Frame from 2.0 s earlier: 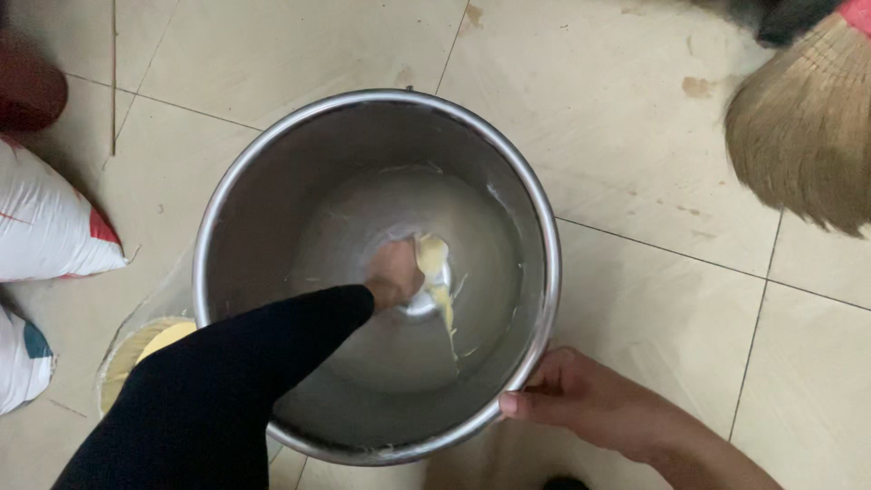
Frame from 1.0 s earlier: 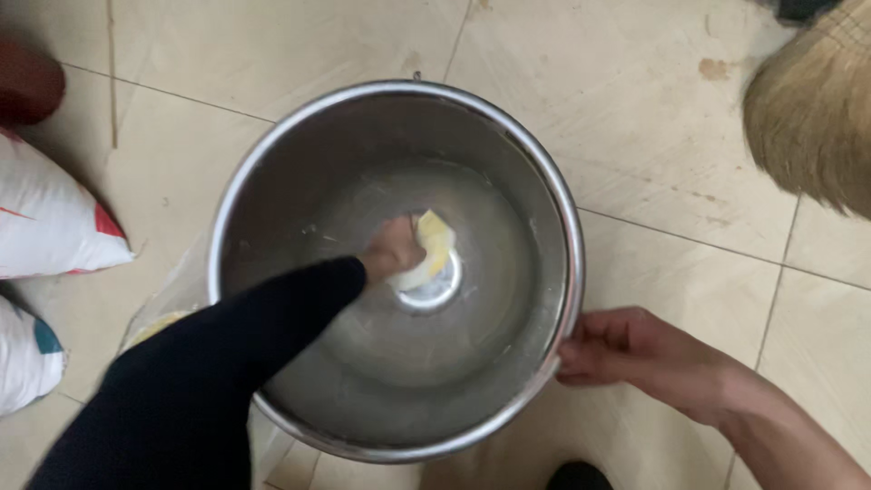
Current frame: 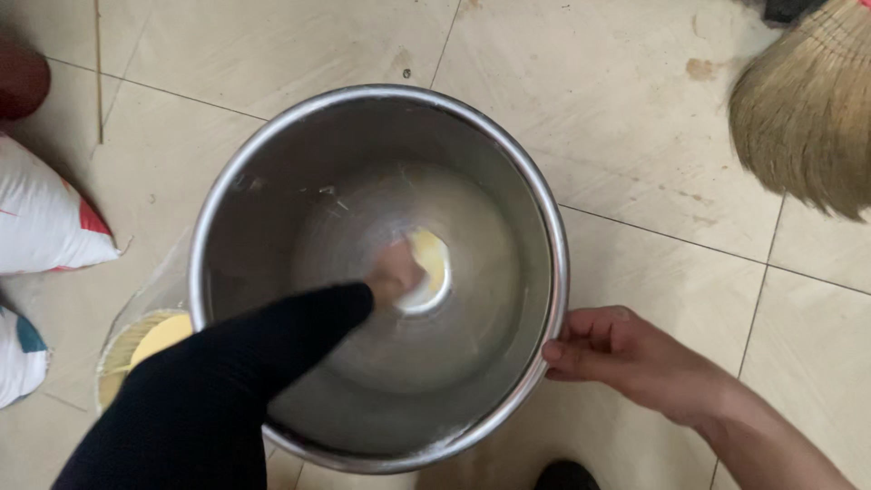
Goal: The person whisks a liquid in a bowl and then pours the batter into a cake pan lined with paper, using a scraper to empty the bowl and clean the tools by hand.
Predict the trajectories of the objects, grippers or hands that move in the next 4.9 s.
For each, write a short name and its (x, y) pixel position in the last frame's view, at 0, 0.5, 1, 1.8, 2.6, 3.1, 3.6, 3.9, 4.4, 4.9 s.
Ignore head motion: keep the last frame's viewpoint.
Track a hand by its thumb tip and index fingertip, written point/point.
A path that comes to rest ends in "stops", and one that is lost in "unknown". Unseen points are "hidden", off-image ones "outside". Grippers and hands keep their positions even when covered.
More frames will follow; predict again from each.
large steel mixing bowl: (380, 278) (427, 249) (717, 182) outside hidden hidden hidden hidden hidden hidden
white plastic dough scraper: (426, 267) (529, 312) outside outside (261, 283) (337, 373) (310, 372) (366, 300) (440, 328) (436, 277)
left hand: (422, 270)/(416, 253) (538, 316)/(558, 281) outside outside (249, 297)/(256, 258) (329, 406)/(343, 360) (282, 400)/(289, 362) (315, 301)/(320, 257) (339, 248)/(395, 271) (354, 253)/(401, 250)
right hand: (550, 348)/(525, 350) (617, 307)/(583, 323) outside outside (458, 171)/(451, 150) (400, 216)/(409, 205) (387, 259)/(382, 250) (364, 279)/(354, 250) (420, 290)/(399, 280) (429, 226)/(409, 221)

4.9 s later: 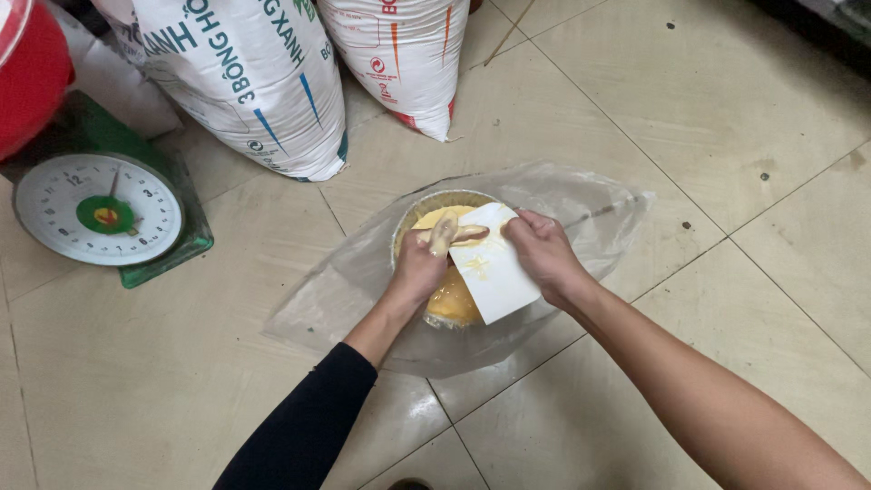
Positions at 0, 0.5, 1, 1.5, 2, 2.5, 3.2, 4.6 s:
white plastic dough scraper: (494, 261) (482, 225) (488, 292) (498, 268) (470, 174) (488, 275) (479, 205) (506, 284)
left hand: (458, 222)/(477, 238) (469, 251)/(488, 261) (462, 241)/(455, 278) (451, 236)/(461, 256) (433, 196)/(451, 199) (456, 208)/(456, 240) (423, 163)/(446, 185) (457, 223)/(458, 257)
right hand: (506, 226)/(491, 222) (509, 196)/(495, 195) (497, 266)/(488, 262) (498, 241)/(485, 249) (499, 151)/(475, 154) (483, 254)/(458, 247) (499, 168)/(486, 170) (507, 260)/(496, 272)

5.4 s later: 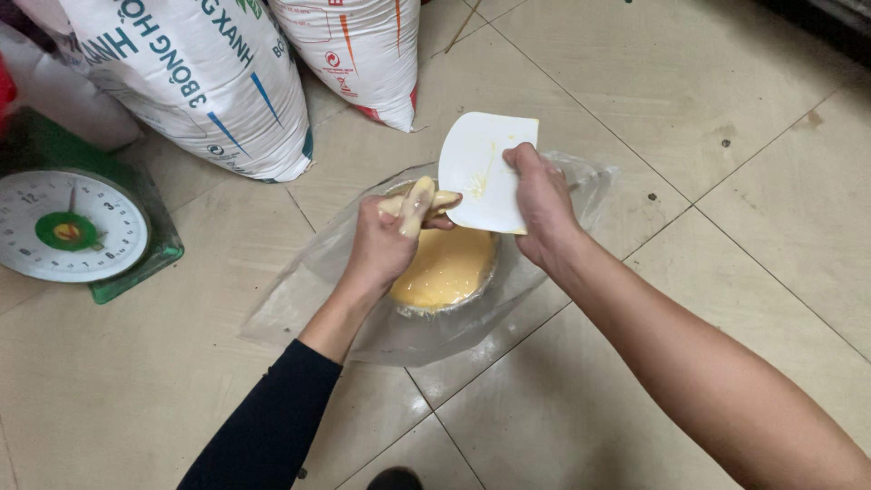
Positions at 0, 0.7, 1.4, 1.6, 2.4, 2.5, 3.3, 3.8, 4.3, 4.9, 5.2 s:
white plastic dough scraper: (486, 171) (400, 239) (467, 256) (481, 270) (624, 217) (731, 215) hidden hidden hidden hidden hidden
left hand: (434, 189)/(446, 198) (347, 184)/(399, 179) (319, 178)/(380, 180) (321, 175)/(388, 178) (399, 153)/(465, 170) (447, 144)/(508, 168) (479, 111)/(571, 130) (386, 150)/(436, 148) (400, 154)/(456, 155) (459, 192)/(400, 159) (460, 207)/(460, 199)
right hand: (511, 151)/(497, 155) (418, 273)/(415, 239) (467, 245)/(480, 244) (480, 265)/(484, 266) (633, 225)/(631, 221) (747, 233)/(744, 215) (567, 236)/(547, 215) (426, 167)/(436, 183) (445, 169)/(459, 186) (425, 198)/(412, 210) (449, 191)/(441, 215)

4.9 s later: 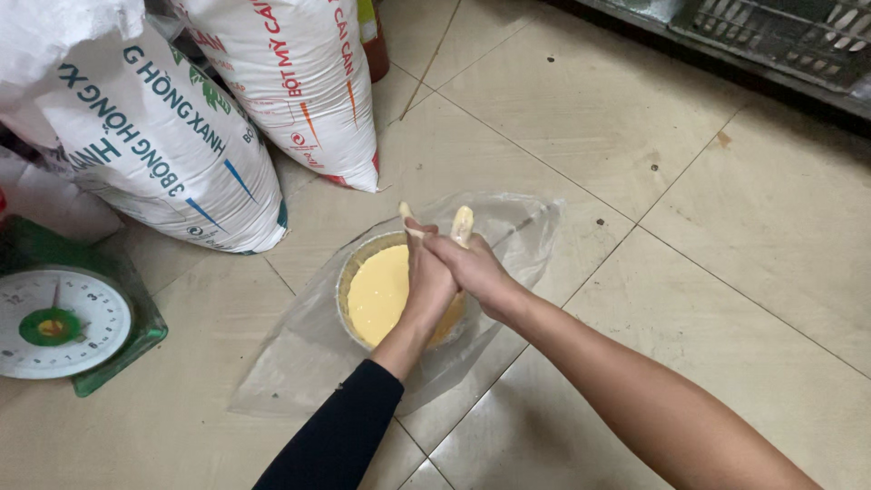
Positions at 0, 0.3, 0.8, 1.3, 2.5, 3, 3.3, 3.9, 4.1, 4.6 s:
left hand: (462, 231)/(409, 207) (464, 244)/(464, 238) (470, 272)/(461, 240) (432, 235)/(447, 207) (374, 351)/(380, 315) (445, 249)/(391, 213) (481, 249)/(404, 237) (491, 299)/(479, 237) (468, 265)/(473, 236) (466, 228)/(382, 203)
right hand: (431, 236)/(422, 249) (451, 229)/(447, 251) (447, 245)/(443, 263) (459, 214)/(437, 226) (463, 257)/(474, 231) (384, 312)/(384, 296) (450, 245)/(446, 272) (471, 234)/(477, 259) (490, 218)/(489, 249) (442, 247)/(424, 258)

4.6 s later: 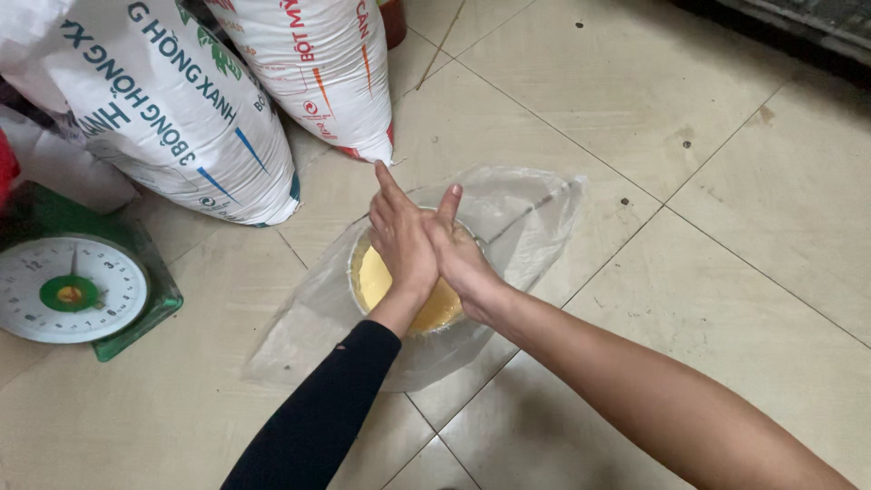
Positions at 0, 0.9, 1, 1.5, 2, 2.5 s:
left hand: (462, 194)/(373, 166) (495, 294)/(493, 232) (497, 294)/(487, 235) (458, 316)/(416, 250) (432, 332)/(408, 325) (250, 226)/(320, 215)
right hand: (436, 214)/(418, 225) (433, 246)/(450, 155) (438, 250)/(462, 155) (461, 213)/(505, 146) (452, 195)/(481, 153) (465, 186)/(464, 184)

